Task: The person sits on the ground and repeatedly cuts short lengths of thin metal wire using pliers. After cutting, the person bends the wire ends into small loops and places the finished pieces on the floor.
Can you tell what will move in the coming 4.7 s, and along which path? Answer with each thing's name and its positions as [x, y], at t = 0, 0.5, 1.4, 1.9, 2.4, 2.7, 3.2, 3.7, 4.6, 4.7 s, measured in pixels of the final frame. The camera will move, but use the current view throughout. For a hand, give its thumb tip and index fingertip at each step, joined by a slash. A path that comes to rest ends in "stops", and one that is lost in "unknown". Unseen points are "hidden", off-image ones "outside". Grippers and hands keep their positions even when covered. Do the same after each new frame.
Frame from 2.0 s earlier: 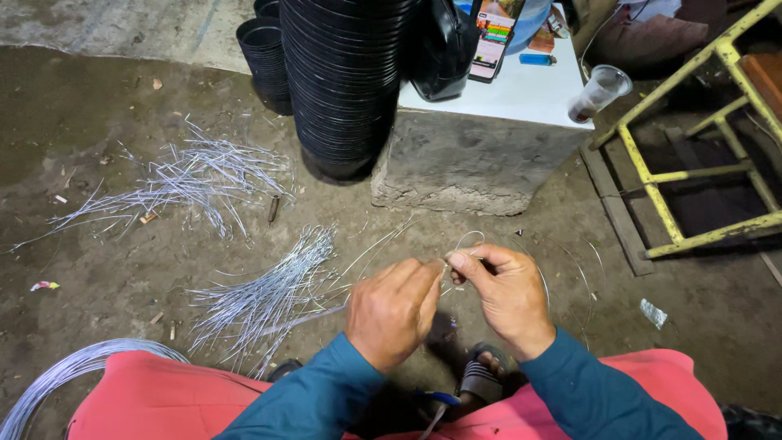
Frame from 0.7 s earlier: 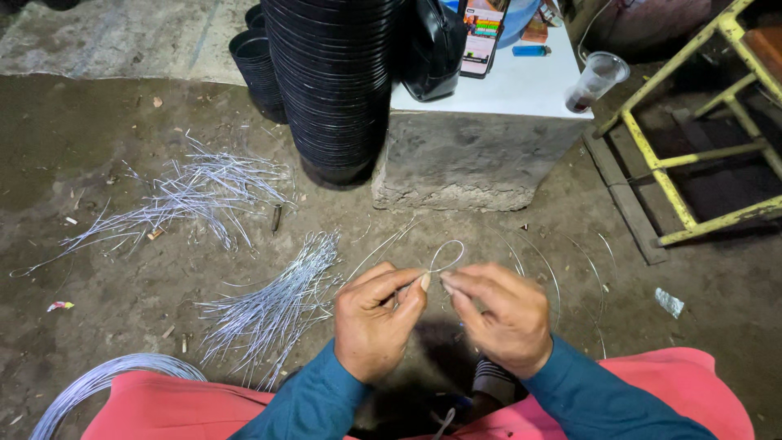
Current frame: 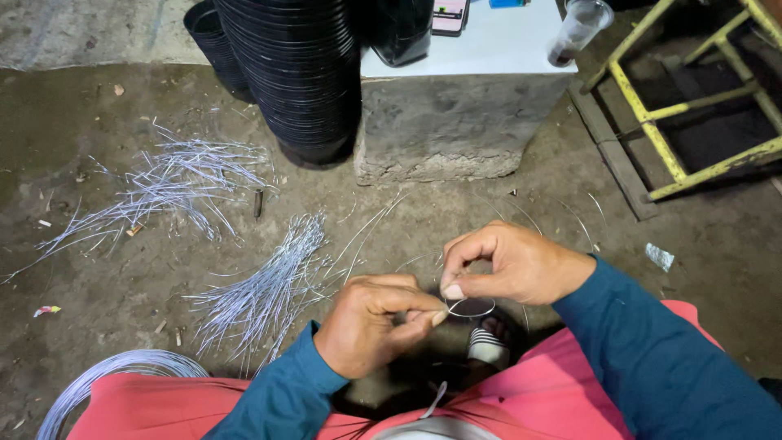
twisted wire strands with loop: [447, 309] [420, 268] [441, 303] [415, 268] [417, 264] [417, 269] [428, 287] [426, 289] stops
left hand: [426, 323]/[439, 313] [407, 276]/[410, 262] [426, 312]/[432, 306] [406, 277]/[408, 264] [407, 276]/[410, 261] [410, 281]/[413, 269] [417, 295]/[420, 291] [414, 303]/[410, 296] [408, 312]/[415, 295] [407, 317]/[415, 299]
right hand: [455, 295]/[452, 296] [434, 282]/[427, 283] [446, 291]/[446, 295] [431, 274]/[424, 280] [430, 279]/[434, 269] [427, 278]/[435, 268] [436, 270]/[434, 278] [433, 280]/[438, 292] [437, 298]/[436, 281] [440, 301]/[440, 285]

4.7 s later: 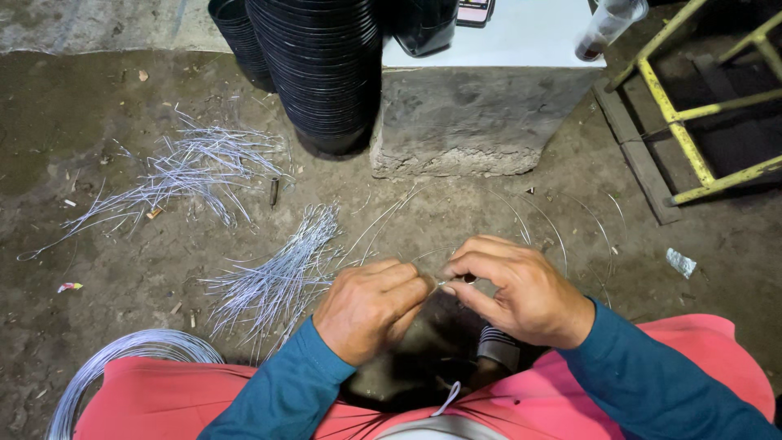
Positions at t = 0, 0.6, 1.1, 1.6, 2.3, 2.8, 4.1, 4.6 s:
twisted wire strands with loop: [437, 284] [444, 289] [437, 277] [436, 277] [444, 290] [449, 299] [441, 293] [402, 211]
left hand: [418, 307]/[426, 290] [423, 314]/[430, 298] [422, 285]/[422, 281] [423, 287]/[427, 280] [434, 298]/[433, 292] [441, 310]/[439, 302] [431, 301]/[431, 294] [433, 282]/[423, 257]
right hand: [451, 292]/[453, 277] [457, 293]/[464, 298] [456, 293]/[450, 270] [450, 289]/[448, 274] [453, 289]/[460, 291] [458, 293]/[469, 304] [453, 296]/[458, 292] [454, 264]/[452, 270]

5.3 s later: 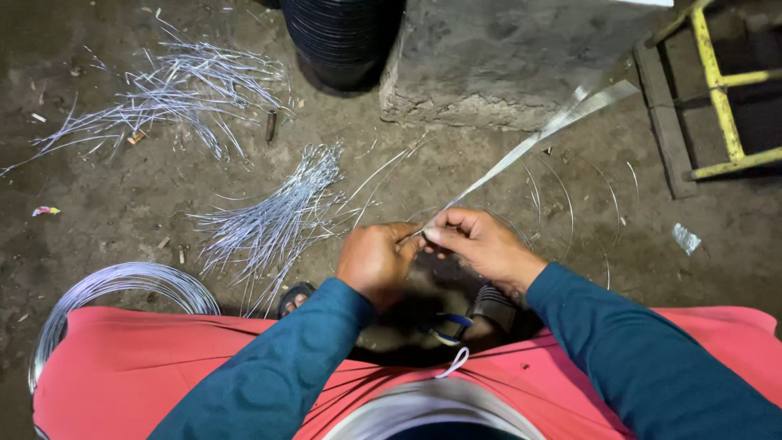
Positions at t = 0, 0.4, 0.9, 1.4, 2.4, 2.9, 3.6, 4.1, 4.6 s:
twisted wire strands with loop: [483, 181] [488, 147] [481, 141] [437, 97] [462, 89] [479, 128] [495, 134] [444, 130] [482, 100]
blue and cream handled pliers: [450, 328] [450, 328] [434, 270] [419, 216] [449, 218] [463, 229] [452, 194] [461, 198] [457, 225]
left hand: [419, 242]/[421, 229] [411, 212]/[409, 205] [412, 208]/[411, 192] [382, 181]/[375, 160] [395, 188]/[392, 169] [395, 206]/[398, 187] [415, 205]/[414, 193] [394, 184]/[392, 176] [396, 210]/[395, 191]
right hand: [434, 232]/[429, 239] [434, 318]/[438, 296] [443, 344]/[436, 331] [415, 233]/[420, 227] [442, 235]/[450, 227] [458, 247]/[461, 237] [444, 181]/[454, 159] [450, 190]/[455, 170] [452, 247]/[451, 220]

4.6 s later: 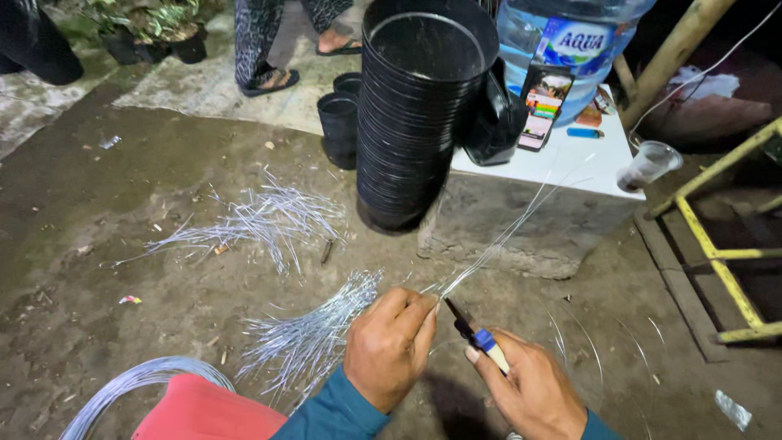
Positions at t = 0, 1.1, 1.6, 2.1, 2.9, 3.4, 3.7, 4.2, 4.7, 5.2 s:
twisted wire strands with loop: [495, 248] hidden hidden [483, 242] [508, 256] [524, 253] [529, 259] [534, 264] [534, 263] [517, 273]
blue and cream handled pliers: [478, 337] hidden hidden [639, 349] [483, 316] [490, 314] [490, 311] [486, 312] stops

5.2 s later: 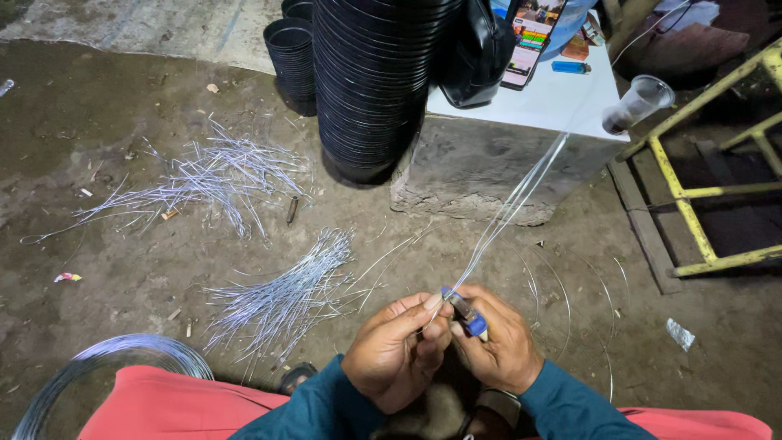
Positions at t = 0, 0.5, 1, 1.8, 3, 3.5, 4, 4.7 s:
twisted wire strands with loop: [495, 232] [436, 204] [400, 213] [378, 232] [437, 273] [442, 278] [446, 292] [433, 288]
blue and cream handled pliers: [470, 319] [443, 358] [466, 398] stops
left hand: [430, 299]/[446, 311] [428, 291]/[442, 290] [415, 278]/[419, 273] [400, 261]/[411, 258] [427, 287]/[431, 274] [432, 291]/[434, 285] [436, 303]/[439, 291] [423, 303]/[432, 286]
right hand: [454, 325]/[457, 306] [448, 369]/[454, 359] [444, 354]/[449, 353] [438, 315]/[438, 314] [446, 277]/[444, 263] [453, 277]/[449, 276] [457, 294]/[452, 286] [436, 293]/[448, 293]

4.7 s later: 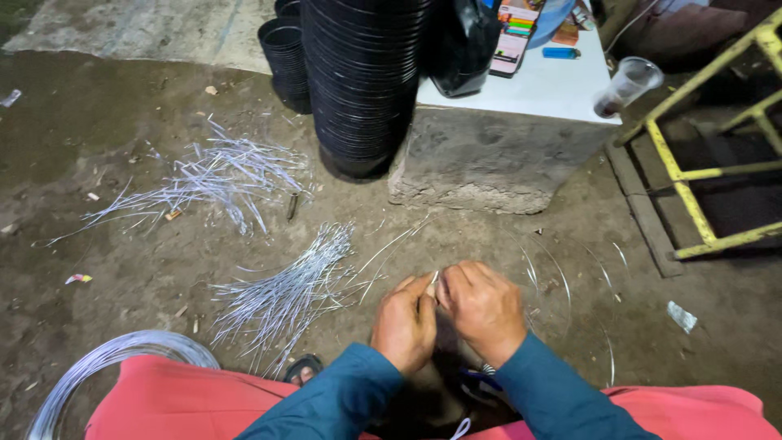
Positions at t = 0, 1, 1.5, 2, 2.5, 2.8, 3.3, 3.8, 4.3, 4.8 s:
thin wire lengths: [385, 249] [385, 249] [385, 249] [385, 249] [395, 237] [402, 244] [425, 245] [428, 215] [416, 212] [419, 228]
curved thin wire: hidden [448, 272] [448, 272] [448, 272] [449, 250] [449, 236] [487, 174] [447, 195] [459, 194] [458, 216]
left hand: [425, 294]/[434, 277] [231, 206]/[210, 217] [329, 261]/[325, 253] [386, 275]/[385, 256] [386, 258]/[388, 253] [397, 254]/[399, 251] [431, 262]/[418, 258] [432, 229]/[436, 214] [408, 240]/[408, 214] [409, 253]/[407, 228]
right hand: [438, 283]/[449, 283] [478, 291]/[485, 277] [444, 310]/[442, 305] [413, 300]/[405, 282] [427, 281]/[424, 277] [453, 237]/[454, 235] [477, 193]/[476, 185] [465, 220]/[461, 204] [477, 218]/[479, 203] [472, 236]/[474, 224]

